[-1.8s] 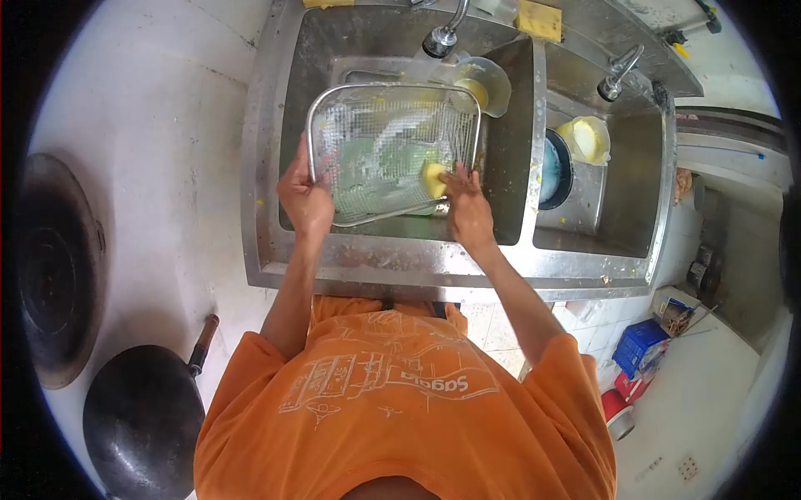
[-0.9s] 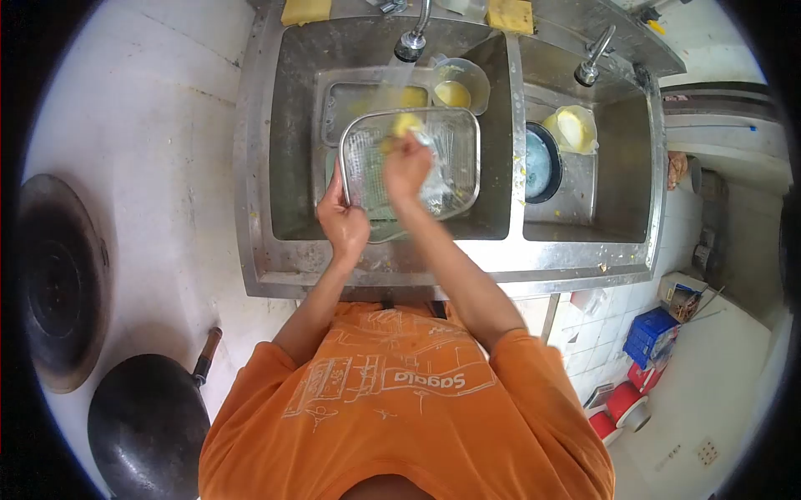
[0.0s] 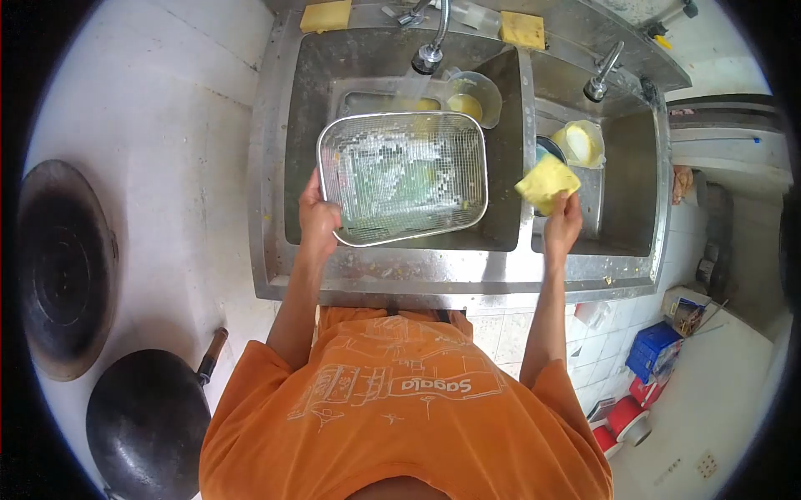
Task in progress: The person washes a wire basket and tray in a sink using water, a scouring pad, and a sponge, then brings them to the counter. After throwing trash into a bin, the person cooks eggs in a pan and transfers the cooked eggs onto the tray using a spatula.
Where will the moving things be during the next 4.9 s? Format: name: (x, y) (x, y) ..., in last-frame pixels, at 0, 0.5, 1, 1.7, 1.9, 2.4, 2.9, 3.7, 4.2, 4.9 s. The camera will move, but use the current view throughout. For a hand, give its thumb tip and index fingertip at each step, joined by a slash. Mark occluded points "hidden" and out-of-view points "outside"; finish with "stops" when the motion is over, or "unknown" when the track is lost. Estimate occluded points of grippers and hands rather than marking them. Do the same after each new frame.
wire mesh basket: (403, 176) (446, 204) (525, 262) (527, 225) (527, 232) (543, 244) (533, 224) (546, 272) (525, 224) (383, 132)
green plastic tray: (388, 194) (388, 194) (388, 194) (388, 194) (388, 194) (398, 194) (396, 142) (426, 126) (382, 170) (390, 178)
shallow steel tray: (390, 121) (390, 121) (389, 126) (348, 79) (377, 107) (364, 99) stops
left hand: (339, 213)/(335, 163) (356, 166)/(371, 164) (344, 138)/(342, 136) (329, 115)/(332, 111) (342, 131)/(340, 132) (348, 185)/(342, 178) (382, 95)/(389, 88) (409, 79)/(410, 71) (333, 149)/(330, 144) (372, 90)/(378, 77)
right hand: (552, 193)/(555, 185) (519, 212)/(514, 198) (568, 295)/(571, 286) (577, 263)/(578, 254) (586, 268)/(584, 261) (595, 281)/(589, 274) (602, 269)/(593, 260) (607, 317)/(598, 307) (591, 261)/(585, 254) (403, 98)/(407, 77)

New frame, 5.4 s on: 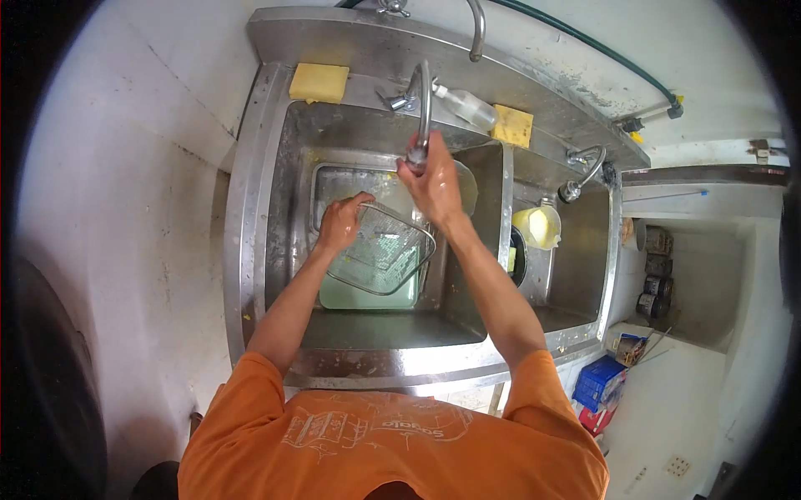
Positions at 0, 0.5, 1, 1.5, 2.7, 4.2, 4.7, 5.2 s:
wire mesh basket: (380, 247) (404, 264) (377, 275) (400, 266) (417, 271) (526, 285) (503, 284) (394, 260)
flexible chrome faucet spout: (418, 157) (420, 118) (397, 136) (420, 178) (453, 185) stops
left hand: (357, 211)/(371, 200) (380, 230)/(397, 219) (372, 254)/(394, 240) (375, 249)/(398, 233) (409, 214)/(407, 216) (358, 269)/(362, 269) (349, 264)/(354, 265) (375, 203)/(376, 213)
right hand: (402, 160)/(420, 143) (394, 102)/(416, 86) (363, 129)/(401, 104) (399, 199)/(433, 157) (468, 269)/(464, 256) (574, 295)/(574, 295) (553, 292)/(550, 293) (426, 218)/(433, 207)

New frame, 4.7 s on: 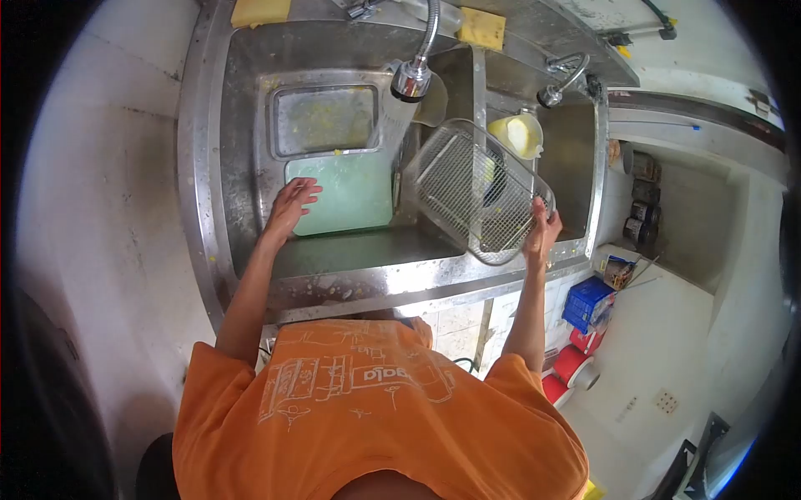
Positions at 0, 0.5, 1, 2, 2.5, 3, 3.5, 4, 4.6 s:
wire mesh basket: (481, 191) (356, 171) (384, 175) (432, 161) (442, 177) (478, 182) (407, 193) (367, 163) (380, 131)
left hand: (310, 183)/(316, 183) (330, 114)/(333, 125) (402, 122)/(399, 120) (379, 116)/(368, 111) (352, 146)/(360, 143) (306, 170)/(306, 172) (340, 151)/(353, 154) (369, 115)/(377, 115) (414, 142)/(411, 104)
right hand: (536, 200)/(534, 202) (385, 121)/(395, 111) (432, 123)/(415, 146) (498, 203)/(477, 186) (518, 186)/(507, 189) (535, 186)/(530, 201) (492, 180)/(475, 185) (375, 120)/(391, 99) (451, 121)/(432, 147)

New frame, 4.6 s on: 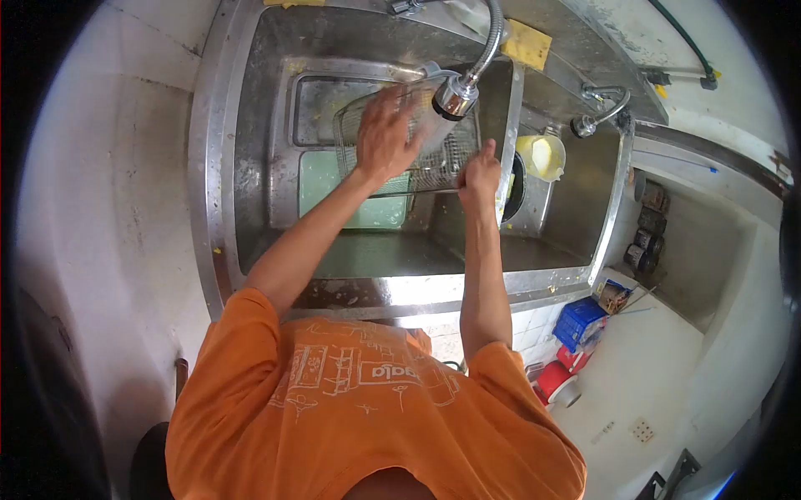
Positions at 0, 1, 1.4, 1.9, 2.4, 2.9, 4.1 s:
wire mesh basket: (411, 140) (517, 226) (543, 237) (558, 265) (546, 276) (285, 229) (177, 237)
green plastic tray: (353, 190) (367, 187) (414, 181) (400, 177) (357, 157) (301, 221) (203, 231)
left hand: (446, 159)/(448, 119) (329, 191)/(330, 172) (438, 144)/(437, 141) (396, 174)/(398, 181) (303, 152)/(305, 138) (221, 269)/(179, 238) (160, 339)/(136, 317)
right hand: (484, 140)/(461, 163) (578, 277)/(563, 270) (601, 303)/(590, 289) (601, 329)/(592, 316) (600, 329)/(586, 318) (275, 328)/(283, 326) (390, 1)/outside

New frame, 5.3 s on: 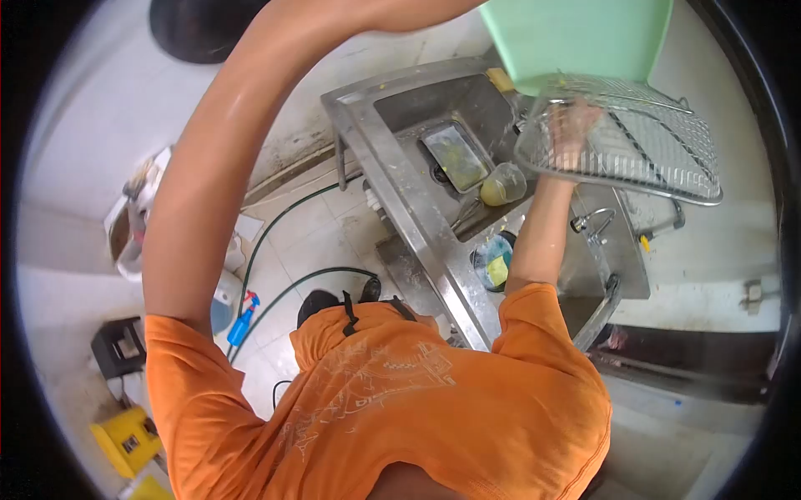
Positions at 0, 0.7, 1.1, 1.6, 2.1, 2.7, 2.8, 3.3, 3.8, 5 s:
wire mesh basket: (618, 140) (213, 307) (192, 453) outside outside outside hidden hidden hidden hidden
green plastic tray: (578, 37) (203, 371) (204, 458) outside outside outside hidden hidden hidden hidden
left hand: outside (236, 497)/(236, 479) outside/(210, 487) outside outside unknown
right hand: (590, 92)/(586, 83) (221, 376)/(214, 371) (183, 433)/(183, 430) outside outside outside unknown

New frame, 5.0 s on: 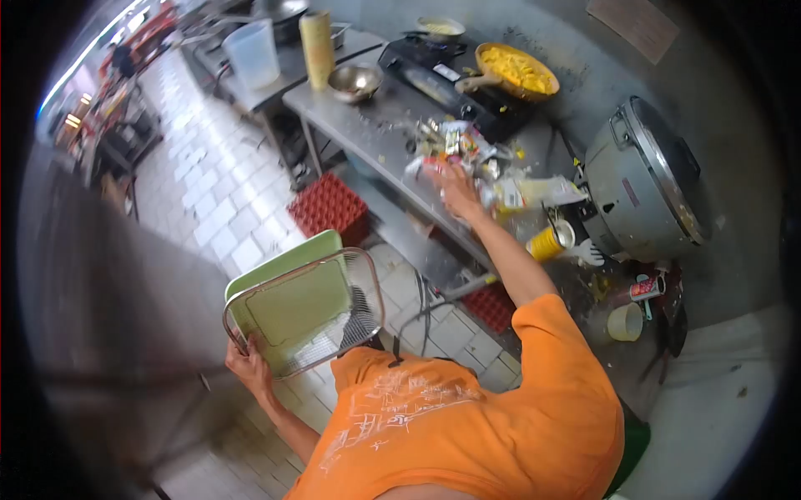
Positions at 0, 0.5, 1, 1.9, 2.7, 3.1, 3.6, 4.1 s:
wire mesh basket: (304, 312) (396, 153) (425, 160) stops
green plastic tray: (289, 300) (400, 160) (421, 162) stops
orange spatula: (516, 80) (516, 80) (498, 67) (522, 48) (530, 41) (551, 67) (520, 53) (534, 46)
pile of empty food wrappers: (448, 150) (487, 153) (492, 167) stops
left hand: (247, 333)/(241, 323) (357, 133)/(355, 135) (439, 79)/(437, 87) (479, 71)/(478, 78) (480, 71)/(477, 81) stops
right hand: (439, 197)/(434, 171) (475, 166)/(481, 160) (502, 73)/(511, 73) (537, 41)/(539, 45) (542, 31)/(544, 34) (557, 63)/(561, 66) (525, 55)/(527, 57) (549, 45)/(555, 50)

